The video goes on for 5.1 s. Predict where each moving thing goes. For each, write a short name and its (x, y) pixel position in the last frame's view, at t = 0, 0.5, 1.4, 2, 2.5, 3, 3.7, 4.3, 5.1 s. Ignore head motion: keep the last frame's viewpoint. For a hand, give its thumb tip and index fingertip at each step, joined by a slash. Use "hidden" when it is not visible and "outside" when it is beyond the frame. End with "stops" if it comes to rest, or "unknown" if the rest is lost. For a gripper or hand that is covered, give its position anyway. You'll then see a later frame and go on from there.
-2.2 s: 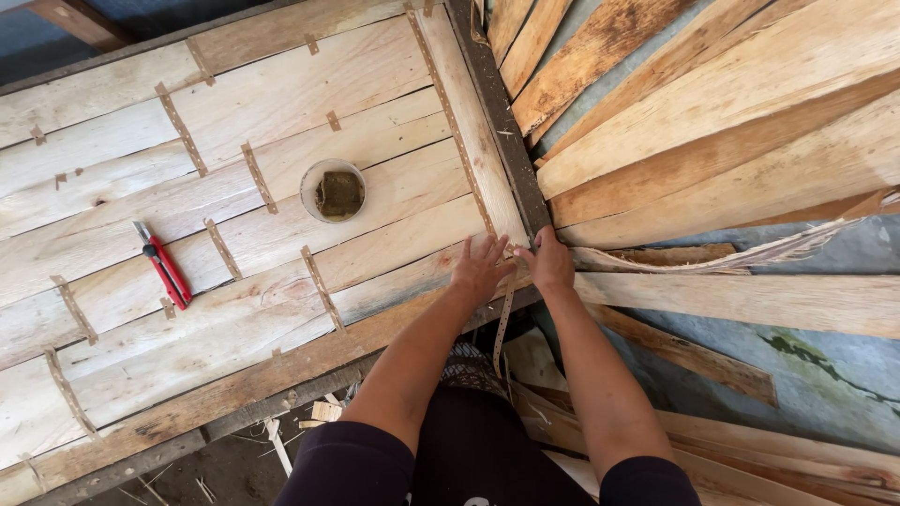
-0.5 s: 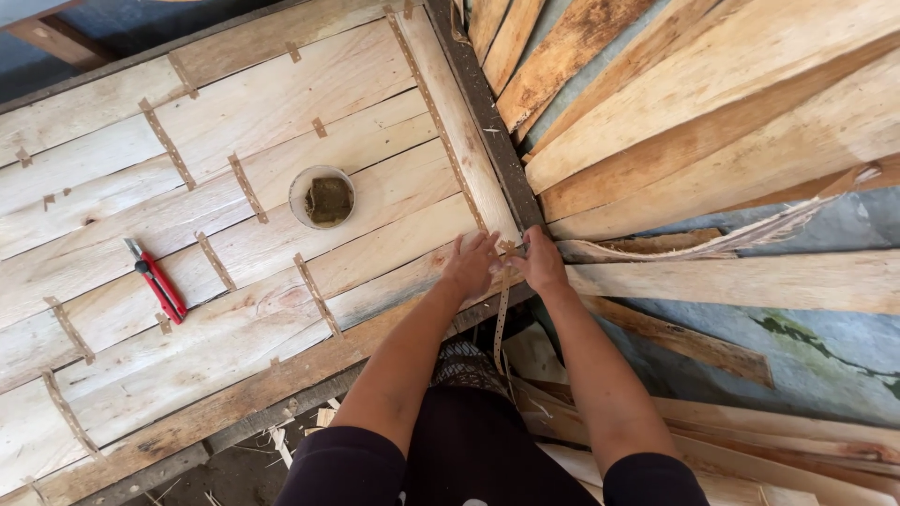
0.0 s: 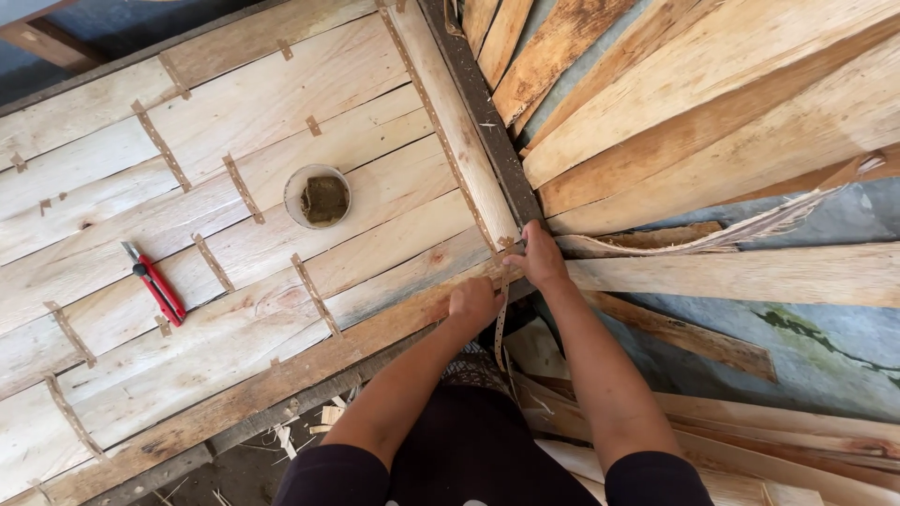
long strip of brown paper tape: (501, 315) (505, 323) (501, 338) (503, 356) (493, 358) (466, 347) hidden hidden hidden
left hand: (505, 299)/(485, 298) (514, 294)/(496, 289) (516, 302)/(506, 311) (512, 305)/(512, 299) (511, 309)/(513, 305) (500, 312)/(496, 308) (459, 252)/(457, 248) (458, 250)/(456, 249) (461, 260)/(461, 250)
right hand: (504, 263)/(527, 239) (504, 263)/(528, 239) (506, 264)/(529, 240) (503, 259)/(525, 232) (499, 263)/(525, 236) (504, 261)/(522, 235) (467, 282)/(502, 238) (487, 276)/(519, 230) (489, 278)/(514, 233)

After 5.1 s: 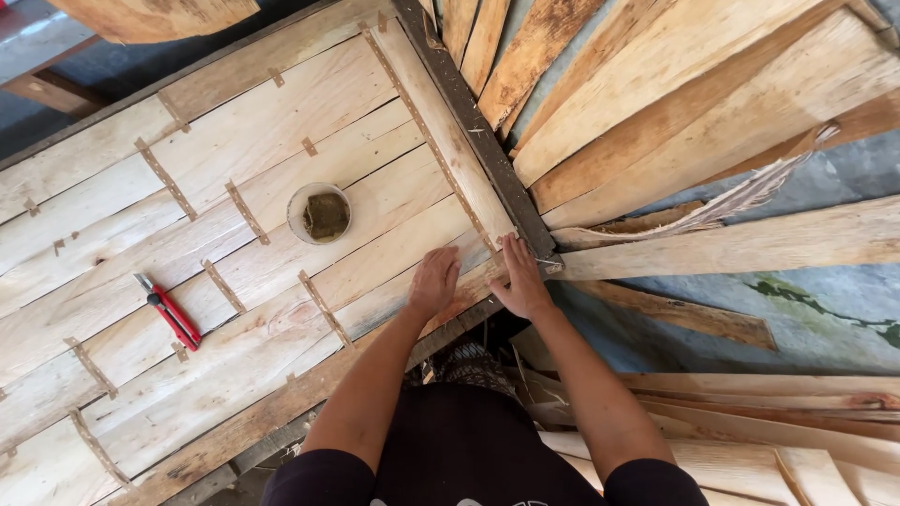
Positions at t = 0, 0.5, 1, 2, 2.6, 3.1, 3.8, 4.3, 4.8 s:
long strip of brown paper tape: hidden hidden hidden hidden hidden hidden (362, 257) (296, 266) (282, 261)
left hand: (457, 264)/(457, 254) (461, 274)/(459, 258) (458, 267)/(458, 251) (458, 271)/(456, 252) (456, 268)/(456, 251) (447, 256)/(443, 265) (358, 273)/(365, 278) (295, 285)/(304, 290) (279, 275)/(277, 275)
right hand: (487, 279)/(508, 233) (482, 279)/(499, 242) (473, 280)/(494, 243) (470, 285)/(489, 245) (488, 283)/(501, 249) (497, 277)/(507, 242) (419, 275)/(415, 265) (348, 234)/(363, 214) (315, 260)/(332, 234)

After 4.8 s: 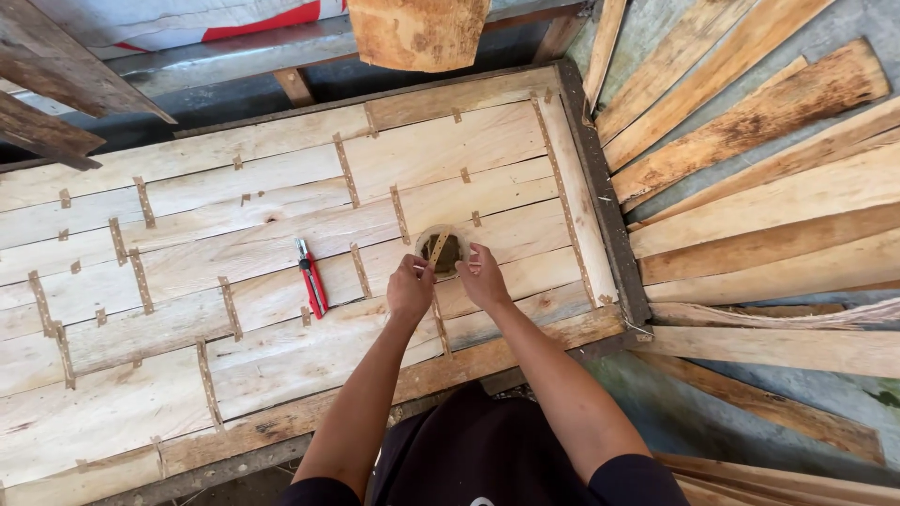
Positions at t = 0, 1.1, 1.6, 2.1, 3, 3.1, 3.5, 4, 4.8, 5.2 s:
long strip of brown paper tape: (435, 256) (430, 257) (426, 264) (490, 276) (496, 271) stops
left hand: (430, 267)/(425, 266) (428, 261)/(424, 269) (422, 264)/(420, 272) (484, 287)/(481, 295) (495, 284)/(493, 290) stops
right hand: (457, 262)/(471, 243) (435, 252)/(459, 238) (444, 238)/(458, 247) (538, 239)/(531, 242) (524, 266)/(526, 261) (517, 259)/(519, 255) (513, 247)/(515, 251) (522, 267)/(527, 248) (529, 235)/(531, 239) (515, 254)/(525, 259)

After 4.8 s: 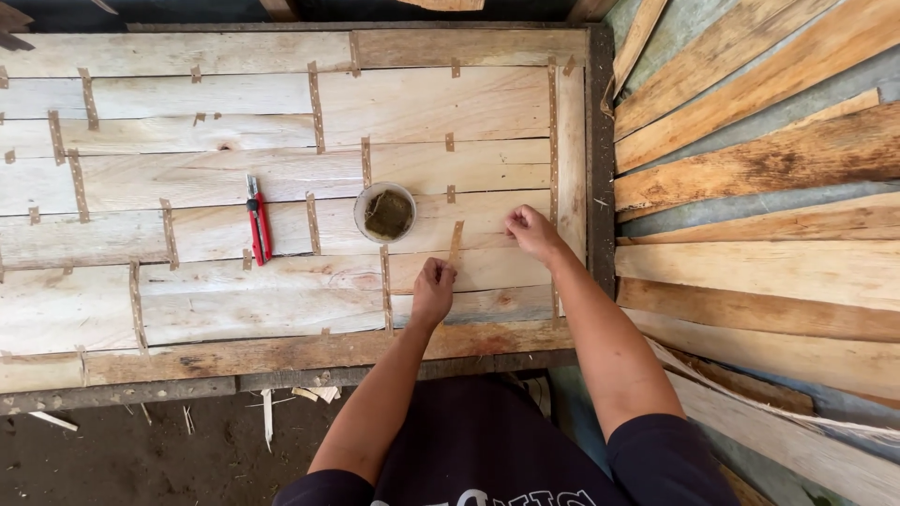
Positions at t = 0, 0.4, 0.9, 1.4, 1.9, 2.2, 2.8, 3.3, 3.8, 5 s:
long strip of brown paper tape: (454, 249) (456, 249) (453, 258) (470, 291) (471, 295) (465, 271) (457, 284) (454, 286) (455, 288) (469, 298)
left hand: (449, 265)/(448, 272) (451, 265)/(450, 271) (450, 273)/(448, 278) (461, 275)/(448, 279) (472, 263)/(460, 267) (463, 262)/(460, 266) (463, 254)/(455, 266) (459, 242)/(449, 264) (458, 241)/(445, 261) (467, 287)/(460, 290)
right hand: (506, 220)/(508, 224) (484, 236)/(495, 245) (463, 234)/(495, 243) (465, 233)/(497, 242) (465, 233)/(496, 240) (464, 232)/(495, 239) (464, 232)/(495, 238) (464, 230)/(496, 238) (458, 247)/(497, 233) (458, 253)/(497, 230)

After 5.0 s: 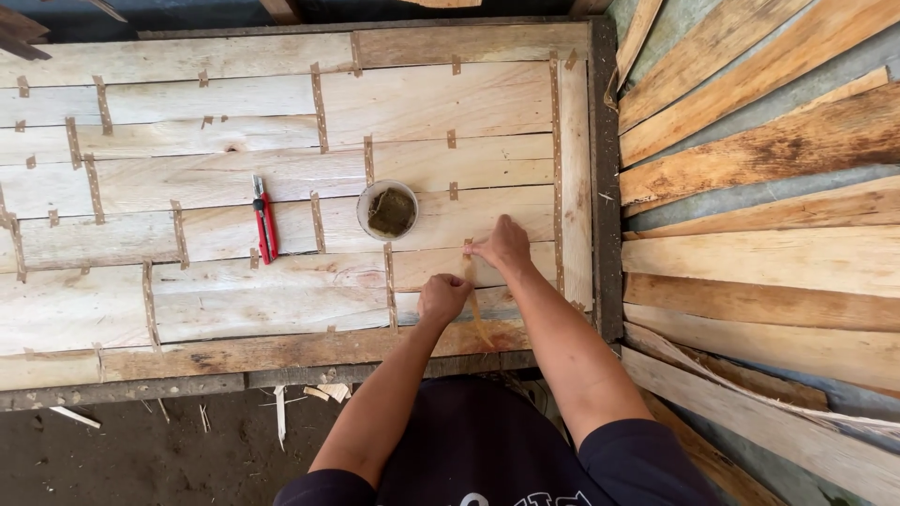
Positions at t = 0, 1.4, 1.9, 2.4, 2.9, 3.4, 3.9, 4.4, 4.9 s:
long strip of brown paper tape: (472, 297) (485, 297) (488, 319) (429, 284) (432, 280) (402, 289) (373, 291) (380, 298) (409, 296)
left hand: (470, 286)/(463, 289) (488, 287)/(484, 290) (490, 303)/(484, 310) (431, 292)/(431, 300) (437, 291)/(430, 301) (411, 301)/(415, 304) (384, 300)/(380, 305) (379, 301)/(377, 303) (414, 312)/(412, 319)
right hand: (461, 252)/(500, 229) (459, 251)/(499, 236) (458, 255)/(503, 231) (465, 240)/(494, 238) (476, 282)/(477, 281) (443, 291)/(465, 287) (445, 294)/(459, 288) (442, 316)/(440, 295) (442, 316)/(436, 300)

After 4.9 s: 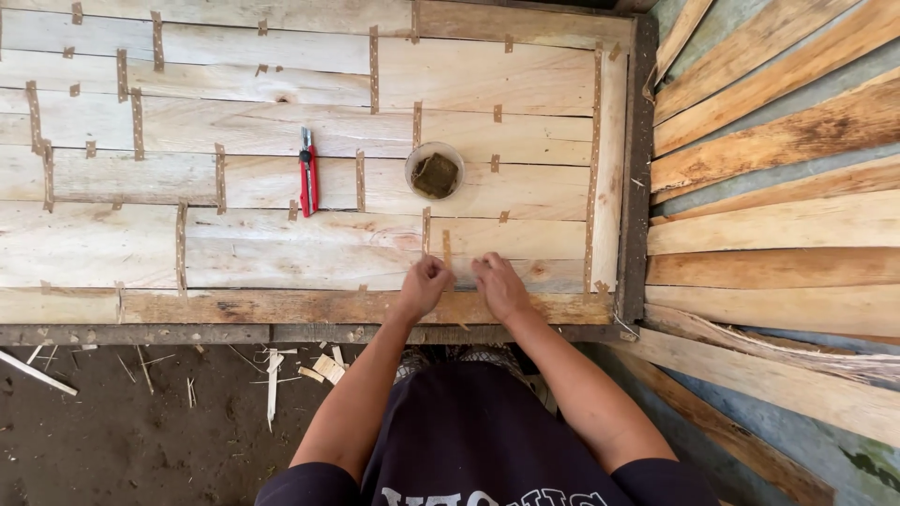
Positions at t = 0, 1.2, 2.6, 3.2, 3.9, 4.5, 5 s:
long strip of brown paper tape: (447, 257) (459, 269) (492, 334) (395, 256) (396, 254) (407, 260) (441, 256)
left hand: (450, 273)/(447, 279) (459, 275)/(458, 288) (497, 307)/(485, 317) (401, 268)/(399, 276) (401, 267)/(396, 274) (415, 276)/(408, 277) (444, 266)/(440, 264)
right hand: (477, 280)/(472, 264) (466, 261)/(484, 259) (451, 266)/(483, 255) (453, 266)/(484, 263) (453, 254)/(481, 266) (468, 240)/(478, 255) (444, 253)/(445, 253)

